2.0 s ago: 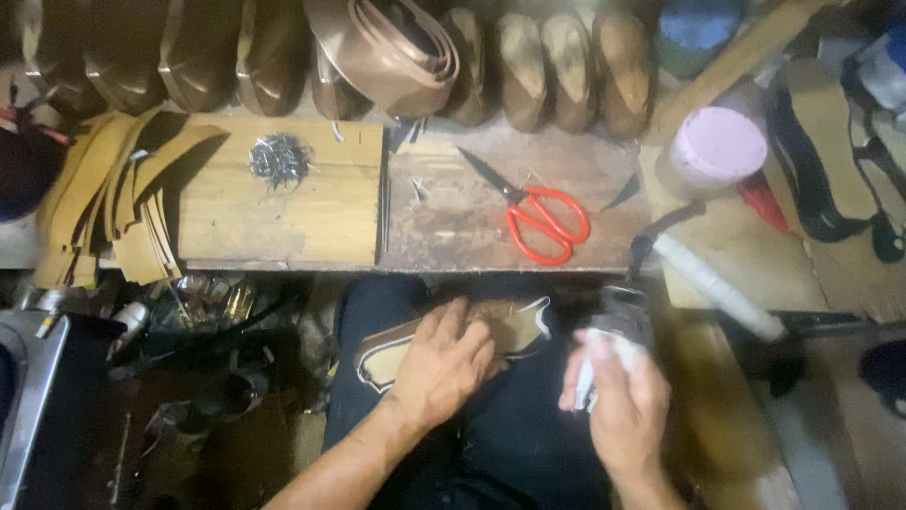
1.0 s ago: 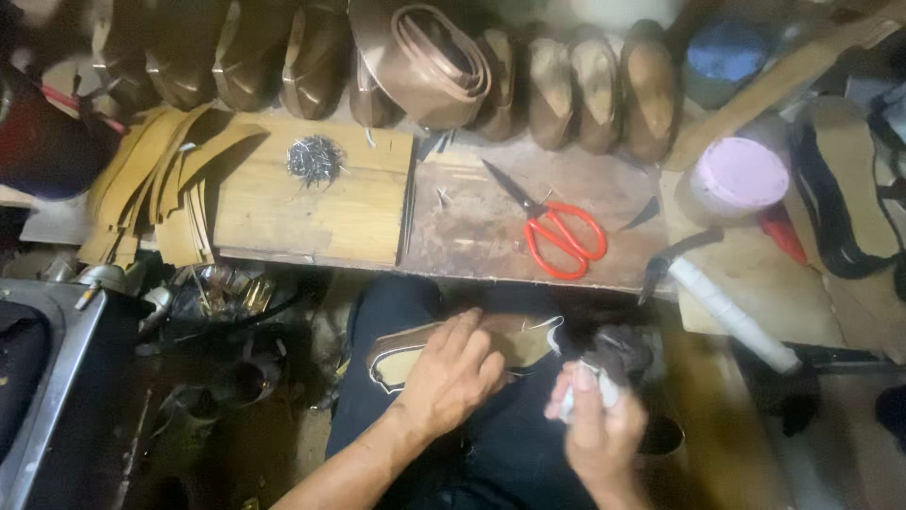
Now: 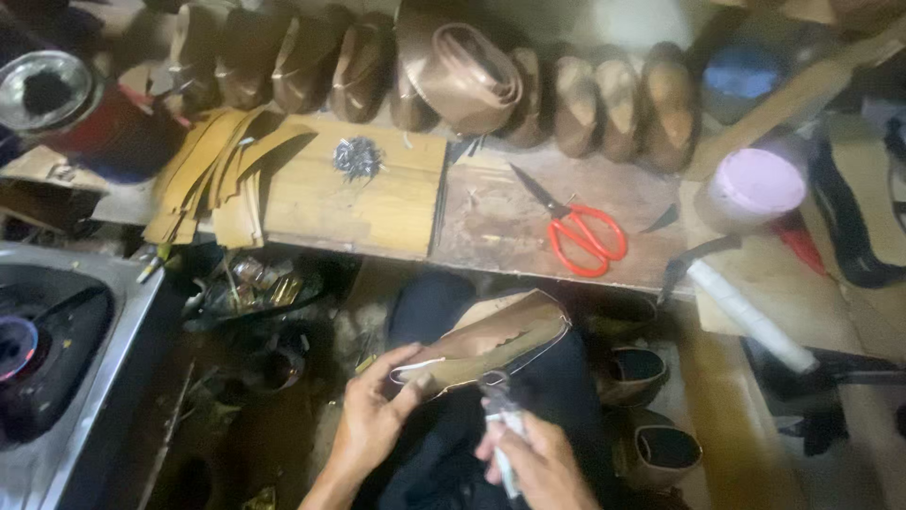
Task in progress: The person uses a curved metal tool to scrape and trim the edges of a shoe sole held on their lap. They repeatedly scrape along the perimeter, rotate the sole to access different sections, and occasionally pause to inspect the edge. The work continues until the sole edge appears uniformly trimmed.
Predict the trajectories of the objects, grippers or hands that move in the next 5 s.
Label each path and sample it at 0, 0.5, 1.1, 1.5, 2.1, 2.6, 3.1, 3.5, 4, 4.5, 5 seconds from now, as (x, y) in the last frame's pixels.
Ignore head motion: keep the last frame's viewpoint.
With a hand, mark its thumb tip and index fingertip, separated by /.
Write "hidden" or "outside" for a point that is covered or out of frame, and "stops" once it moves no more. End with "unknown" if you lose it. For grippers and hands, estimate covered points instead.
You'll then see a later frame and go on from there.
brown shoe on a wooden last: (481, 344) (481, 360) (465, 361) (471, 361) (473, 368) (474, 371) (473, 359) (463, 333) (473, 335) (478, 326) (478, 309)
lasting pliers with white-wrapped handles: (501, 422) (469, 445) (514, 448) (466, 452) (466, 452) (460, 458) (451, 442) (440, 393) (458, 412) (479, 396) (475, 375)
left hand: (427, 378)/(421, 343) (422, 424)/(424, 388) (408, 390)/(406, 358) (410, 425)/(411, 393) (413, 422)/(410, 394) (412, 443)/(416, 411) (410, 424)/(409, 393) (396, 376)/(402, 344) (424, 367)/(426, 336) (430, 372)/(436, 340) (427, 338)/(433, 313)
right hand: (499, 428)/(486, 412) (472, 458)/(465, 436) (503, 466)/(487, 445) (455, 454)/(445, 441) (471, 472)/(467, 427) (460, 483)/(456, 443) (448, 451)/(447, 419) (432, 395)/(441, 392) (455, 418)/(459, 405) (481, 411)/(478, 383) (473, 383)/(477, 370)

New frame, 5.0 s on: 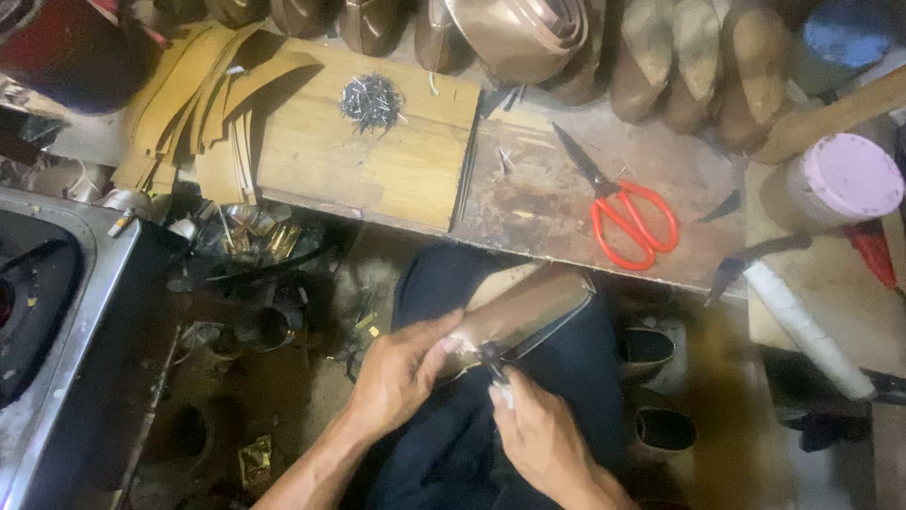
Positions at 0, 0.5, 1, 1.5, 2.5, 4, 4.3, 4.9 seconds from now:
brown shoe on a wooden last: (514, 315) (513, 324) (504, 336) (482, 358) (495, 393) (522, 425) (498, 404) (477, 383)
lasting pliers with white-wrapped handles: (500, 382) (502, 395) (529, 432) (606, 376) hidden (622, 421) (596, 305) (488, 216)
left hand: (450, 344)/(459, 313) (466, 358)/(457, 340) (443, 376)/(452, 330) (425, 402)/(431, 339) (431, 371)/(441, 338) (535, 407)/(538, 332) (510, 381)/(509, 321) (485, 369)/(485, 311)
right hand: (498, 394)/(502, 376) (502, 412)/(510, 408) (500, 443)/(496, 416) (582, 380)/(580, 377) (554, 485)/(554, 456) (610, 434)/(605, 400) (606, 321)/(589, 290) (491, 219)/(482, 209)

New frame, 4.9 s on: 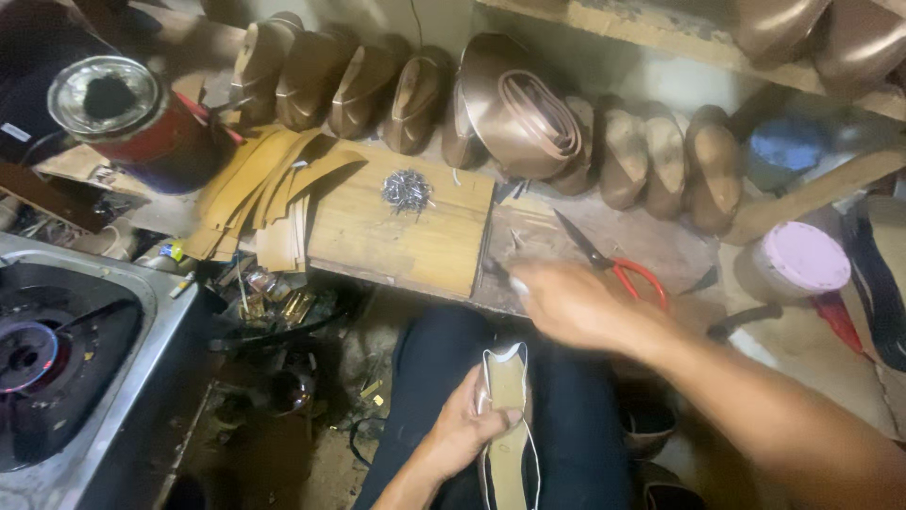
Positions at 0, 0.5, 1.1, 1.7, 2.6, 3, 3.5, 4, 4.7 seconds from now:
brown shoe on a wooden last: (507, 432) (574, 458) (576, 465) (585, 470) (580, 471) (594, 477) (585, 486) (613, 499) (617, 500)
lasting pliers with white-wrapped handles: (518, 285) (629, 421) (636, 464) (657, 439) (654, 453) (662, 451) (664, 453) (716, 487) (706, 493)
left hand: (514, 417)/(511, 366) (587, 433)/(581, 368) (589, 412)/(580, 378) (612, 426)/(597, 382) (604, 414)/(596, 383) (622, 420)/(613, 387) (619, 440)/(611, 403) (643, 453)/(638, 413) (652, 460)/(643, 417)
right hand: (521, 287)/(512, 279) (640, 439)/(616, 413) (624, 468)/(623, 436) (667, 457)/(639, 407) (647, 466)/(628, 407) (671, 459)/(648, 417) (668, 461)/(638, 418) (711, 509)/(683, 442) outside/(682, 451)

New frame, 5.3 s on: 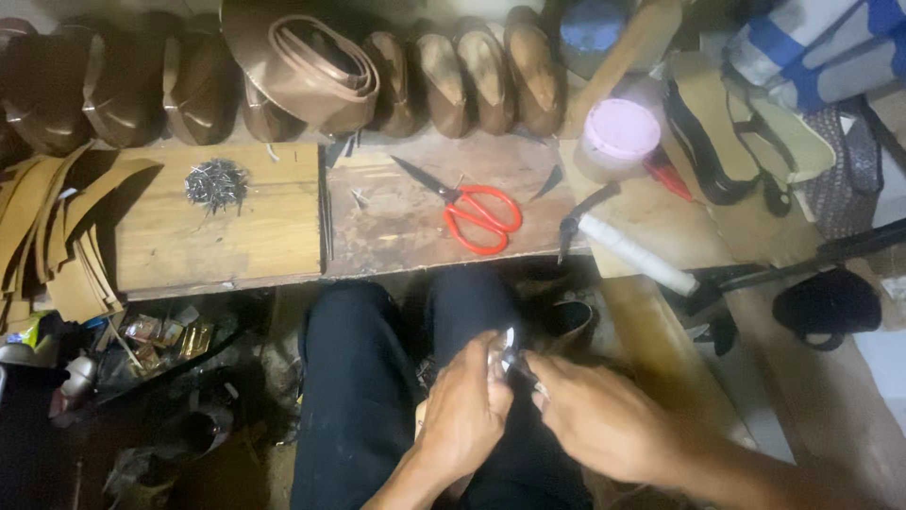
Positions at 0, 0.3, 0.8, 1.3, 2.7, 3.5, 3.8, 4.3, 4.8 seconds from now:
brown shoe on a wooden last: (473, 418) (459, 418) (465, 424) (447, 415) (430, 391) (410, 383) stops
lasting pliers with white-wrapped handles: (537, 385) (522, 399) (528, 403) (490, 397) (507, 444) stops
curved-head hammer with white handle: (626, 249) (626, 249) (626, 249) (626, 249) (637, 267) (515, 352) (470, 337) (519, 365) (459, 350)
left hand: (496, 376)/(491, 333) (476, 368)/(480, 337) (483, 380)/(483, 338) (452, 348)/(463, 332) (397, 307)/(435, 302) (367, 297)/(416, 293) (360, 297)/(410, 293) (353, 293)/(413, 290) (351, 297)/(406, 292)
right hand: (539, 400)/(524, 356) (514, 413)/(508, 370) (524, 415)/(522, 391) (485, 408)/(487, 380) (584, 296)/(598, 263) (483, 363)/(482, 352) (468, 359)/(471, 340) (486, 379)/(466, 370) (438, 367)/(433, 326)

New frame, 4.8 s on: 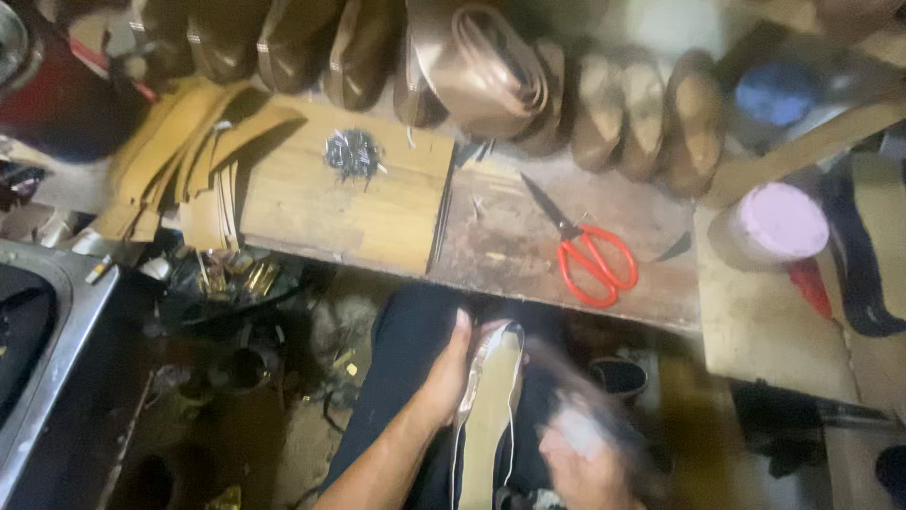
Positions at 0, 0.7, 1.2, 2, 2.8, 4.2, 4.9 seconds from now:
brown shoe on a wooden last: (488, 418) (501, 463) (512, 473) (541, 494) outside (497, 457) outside
lasting pliers with white-wrapped handles: (538, 500) (538, 500) (583, 499) (693, 497) outside (524, 421) (583, 459)
curved-head hammer with white handle: (580, 428) (795, 336) (800, 354) stops
left hand: (461, 316)/(510, 325) (531, 393)/(529, 382) (509, 396)/(523, 378) (562, 482)/(555, 417) outside/(606, 464) (486, 440)/(502, 374) outside/(533, 445)
right hand: (542, 429)/(545, 382) (791, 367)/(818, 331) outside outside/(717, 464) outside (554, 490)/(550, 425) outside/(580, 477)

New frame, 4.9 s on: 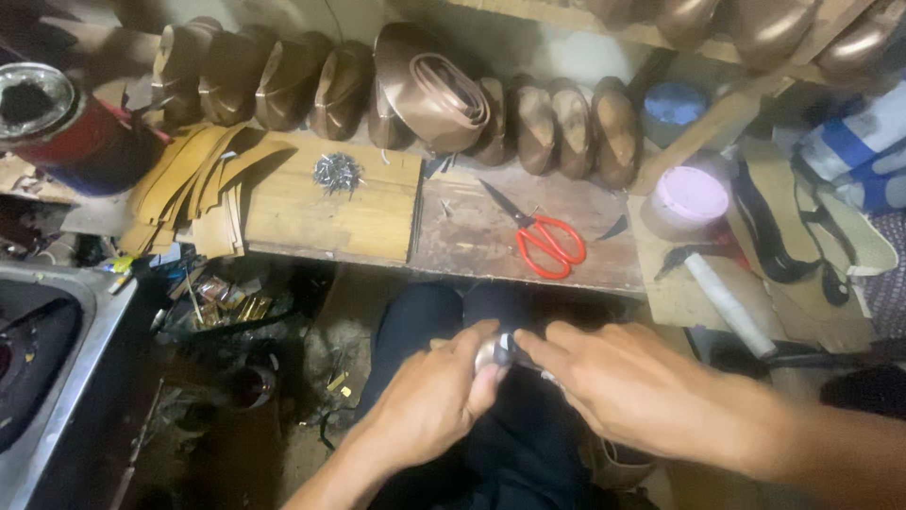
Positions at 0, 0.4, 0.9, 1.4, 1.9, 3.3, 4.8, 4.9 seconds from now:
brown shoe on a wooden last: (484, 368) (463, 359) (466, 376) (473, 370) (463, 378) (486, 375) (470, 341) (473, 347)
lasting pliers with white-wrapped handles: (542, 370) (517, 369) (523, 411) (522, 379) (499, 401) (531, 382) (509, 376) (521, 379)
left hand: (497, 371)/(489, 324) (466, 351)/(474, 303) (472, 374)/(474, 339) (471, 382)/(473, 333) (458, 363)/(467, 336) (489, 378)/(487, 333) (465, 336)/(469, 297) (474, 351)/(475, 304)
right hand: (573, 389)/(524, 341) (523, 387)/(509, 338) (508, 418)/(499, 415) (530, 396)/(504, 342) (493, 412)/(486, 372) (556, 406)/(518, 343) (519, 391)/(494, 385) (540, 400)/(518, 395)

